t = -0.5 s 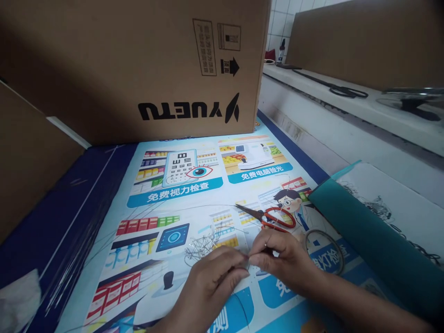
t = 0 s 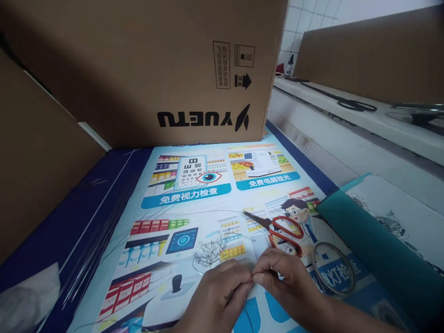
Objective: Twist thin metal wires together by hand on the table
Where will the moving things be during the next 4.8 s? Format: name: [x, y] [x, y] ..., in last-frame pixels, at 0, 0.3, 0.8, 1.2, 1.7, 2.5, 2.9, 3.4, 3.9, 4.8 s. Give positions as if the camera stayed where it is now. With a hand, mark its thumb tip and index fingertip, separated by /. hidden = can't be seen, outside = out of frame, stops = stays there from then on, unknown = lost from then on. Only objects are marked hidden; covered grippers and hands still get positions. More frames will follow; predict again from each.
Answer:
long thin metal wire: [252, 277] [252, 278] [252, 279] [252, 282] [252, 288] [247, 280] stops
left hand: [248, 279]/[252, 292] [247, 282]/[248, 298] [247, 281]/[245, 298] [247, 284]/[246, 299] [248, 287]/[247, 301] [236, 267]/[244, 261] stops
right hand: [256, 274]/[256, 283] [256, 275]/[258, 287] [255, 271]/[256, 283] [255, 276]/[257, 286] [254, 288]/[255, 292] [252, 291]/[254, 298] [250, 292]/[253, 300] [250, 293]/[253, 299] [250, 294]/[252, 301] [252, 299]/[253, 308]

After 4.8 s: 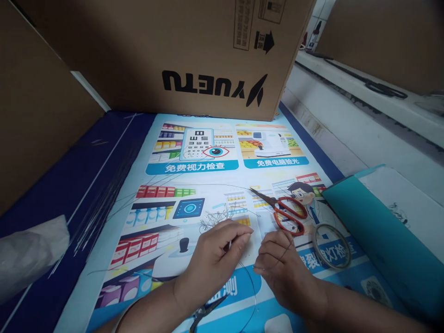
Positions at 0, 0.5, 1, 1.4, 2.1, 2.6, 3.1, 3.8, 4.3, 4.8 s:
long thin metal wire: [253, 251] [253, 251] [256, 251] [257, 253] [256, 254] [255, 254] [255, 253] [254, 253] [258, 253] [266, 262]
left hand: [246, 236]/[255, 234] [247, 238]/[257, 237] [248, 237]/[257, 238] [248, 237]/[255, 242] [248, 238]/[256, 240] [248, 238]/[257, 239] [248, 238]/[258, 240] [247, 238]/[257, 240] [250, 244]/[258, 246] [260, 262]/[260, 276]
right hand: [256, 266]/[257, 273] [257, 266]/[258, 277] [262, 263]/[263, 269] [264, 266]/[265, 271] [265, 271]/[263, 276] [266, 272]/[261, 281] [260, 266]/[265, 275] [261, 265]/[264, 275] [264, 263]/[268, 271] [274, 265]/[271, 269]

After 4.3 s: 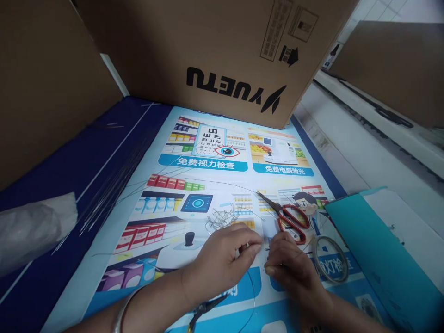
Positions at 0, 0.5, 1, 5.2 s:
long thin metal wire: [264, 256] [273, 266] [271, 267] [274, 263]
left hand: [257, 246]/[265, 250] [266, 266]/[265, 279] [262, 267]/[261, 281] unknown
right hand: [270, 267]/[272, 275] [283, 270]/[279, 273] [281, 280]/[276, 270] [291, 269]/[281, 256]

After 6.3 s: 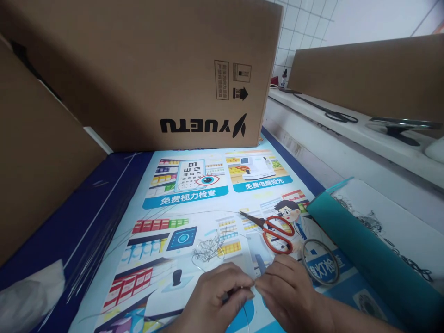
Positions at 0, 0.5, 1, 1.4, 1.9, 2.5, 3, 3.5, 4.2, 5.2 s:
long thin metal wire: [254, 284] [254, 281] [253, 288] [252, 289] [253, 292] [251, 293] [254, 286] [248, 293] [241, 294] [226, 307]
left hand: [247, 289]/[254, 292] [243, 282]/[247, 290] [241, 289]/[247, 297] [242, 289]/[246, 299] [244, 291]/[245, 307] [244, 291]/[248, 304] [249, 294]/[253, 293] [242, 300]/[249, 300] [231, 302]/[245, 303] [210, 314]/[225, 319]
right hand: [267, 286]/[258, 292] [269, 284]/[262, 286] [271, 298]/[258, 292] [267, 288]/[259, 294] [265, 290]/[263, 299] [266, 291]/[261, 300] [263, 281]/[260, 289] [252, 294]/[253, 301] [241, 300]/[244, 300] [248, 313]/[230, 318]

